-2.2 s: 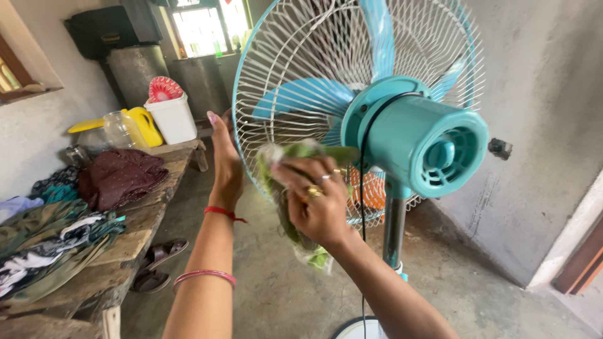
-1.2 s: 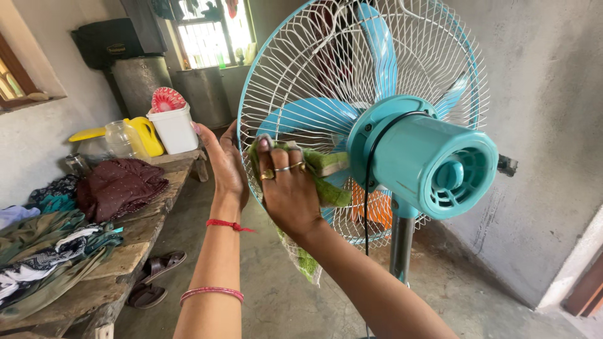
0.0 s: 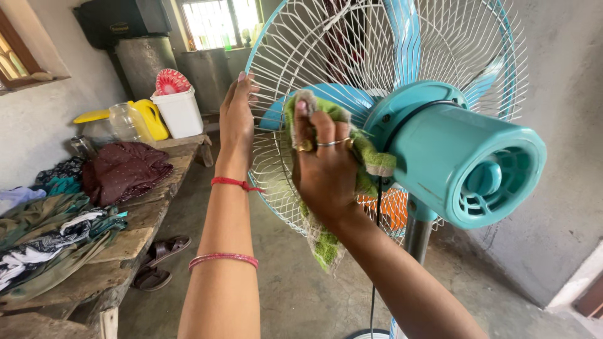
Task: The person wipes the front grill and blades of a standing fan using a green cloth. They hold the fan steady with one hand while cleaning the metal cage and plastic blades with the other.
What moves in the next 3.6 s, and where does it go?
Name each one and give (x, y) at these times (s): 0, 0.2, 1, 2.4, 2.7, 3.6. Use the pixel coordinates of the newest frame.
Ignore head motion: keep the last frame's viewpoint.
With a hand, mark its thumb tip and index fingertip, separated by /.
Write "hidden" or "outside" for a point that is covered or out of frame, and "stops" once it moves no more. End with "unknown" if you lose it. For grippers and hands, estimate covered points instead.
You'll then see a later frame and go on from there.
green checked cloth: (330, 165) (326, 162) (300, 155) (321, 101) (334, 114) (440, 131)
left hand: (242, 75)/(252, 75) (240, 77)/(256, 80) (211, 70)/(239, 70) (245, 71)/(247, 78) (245, 72)/(247, 78) (274, 58)/(246, 49)
right hand: (300, 140)/(302, 100) (295, 139)/(289, 100) (304, 91)/(286, 59) (293, 44)/(294, 28) (322, 78)/(317, 33) outside

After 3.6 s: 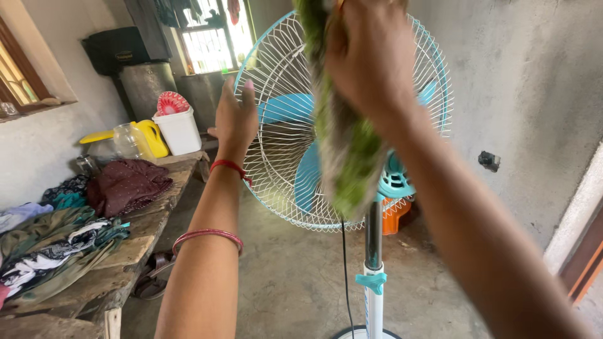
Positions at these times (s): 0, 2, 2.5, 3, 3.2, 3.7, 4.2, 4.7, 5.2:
green checked cloth: (347, 122) hidden hidden (379, 74) (380, 73) (397, 70) (387, 62) (393, 37) (376, 17)

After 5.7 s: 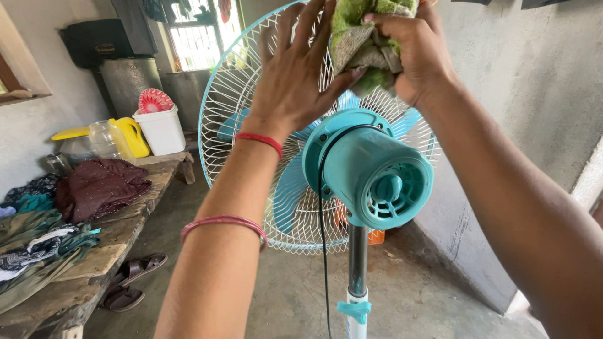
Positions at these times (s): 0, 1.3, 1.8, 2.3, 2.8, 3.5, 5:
green checked cloth: (369, 42) (340, 73) (348, 90) (379, 46) (372, 65) (391, 101) (426, 124)
left hand: (356, 75)/(325, 1) (295, 35)/(271, 19) (294, 37)/(294, 11) (341, 49)/(298, 18) (340, 49)/(293, 14) (351, 66)/(292, 11) (349, 82)/(274, 14)
right hand: (379, 20)/outside (354, 103)/(328, 74) (358, 107)/(340, 96) (389, 63)/(374, 38) (375, 83)/(364, 63) (395, 112)/(380, 95) (431, 131)/(426, 103)

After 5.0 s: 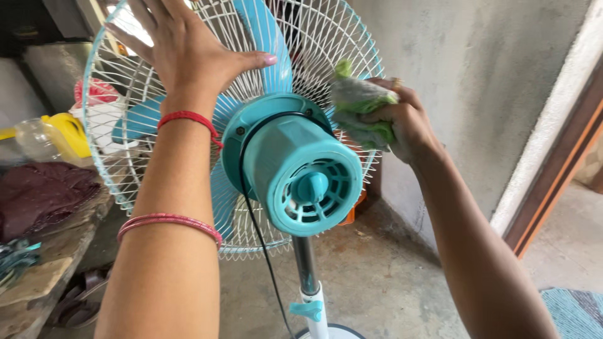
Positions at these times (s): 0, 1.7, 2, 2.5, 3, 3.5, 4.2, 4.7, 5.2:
green checked cloth: (363, 108) (403, 127) (377, 133) (367, 134) (349, 124) (374, 167) (362, 210) (324, 244) (305, 274)
left hand: (268, 64)/outside (331, 63)/outside (330, 94)/(318, 84) (324, 90)/(320, 82) (313, 89)/(323, 108) (311, 105)/(318, 130) (299, 106)/(313, 132) (295, 106)/(314, 128) (224, 176)/(166, 153)
right hand: (367, 116)/(361, 84) (394, 143)/(405, 107) (367, 155)/(383, 119) (344, 151)/(367, 121) (338, 157)/(340, 135) (350, 191)/(361, 167) (367, 197)/(358, 181) (324, 226)/(322, 220) (305, 294)/(304, 264)

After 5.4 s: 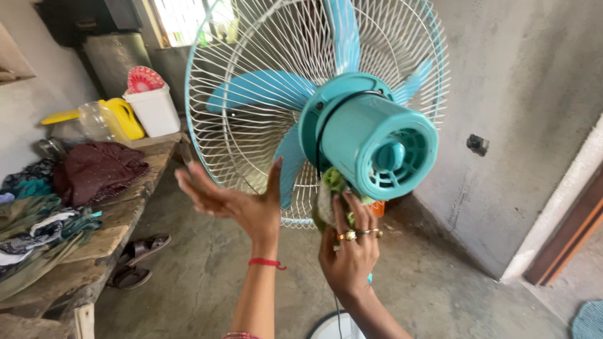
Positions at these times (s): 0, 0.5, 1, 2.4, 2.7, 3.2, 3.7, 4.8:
green checked cloth: (334, 198) (326, 190) (295, 258) (282, 184) (271, 190) (277, 148) (270, 144) (269, 121)
left hand: (277, 160)/(189, 166) (260, 178)/(222, 174) (258, 181)/(221, 177) (226, 146)/(196, 144) (224, 144)/(196, 141) (175, 88)/(171, 87) (194, 97)/(187, 91) (160, 59)/(152, 62)
right hand: (336, 229)/(336, 196) (311, 218)/(322, 187) (295, 270)/(290, 242) (276, 205)/(267, 184) (267, 218)/(247, 197) (264, 170)/(276, 134) (258, 168)/(261, 137) (259, 154)/(251, 115)

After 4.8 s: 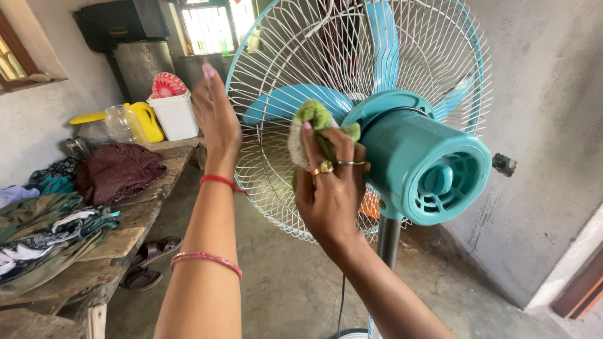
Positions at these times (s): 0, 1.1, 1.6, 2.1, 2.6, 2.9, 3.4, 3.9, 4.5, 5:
green checked cloth: (316, 137) (297, 116) (287, 109) (308, 93) (289, 83) (292, 66) (329, 52) (362, 76) (451, 71) (412, 73)
left hand: (209, 72)/(196, 74) (240, 71)/(231, 75) (237, 55)/(240, 55) (263, 47)/(244, 48) (258, 47)/(242, 50) (255, 49)/(239, 41) (271, 31)/(244, 42) (270, 31)/(248, 45) (373, 96)/(371, 97) (362, 100)/(362, 116)
right hand: (303, 169)/(299, 130) (285, 140)/(278, 112) (290, 124)/(283, 85) (297, 124)/(298, 84) (278, 112)/(268, 74) (295, 62)/(290, 41) (342, 84)/(300, 85) (375, 102)/(350, 116) (446, 82)/(405, 89) (410, 106)/(379, 118)

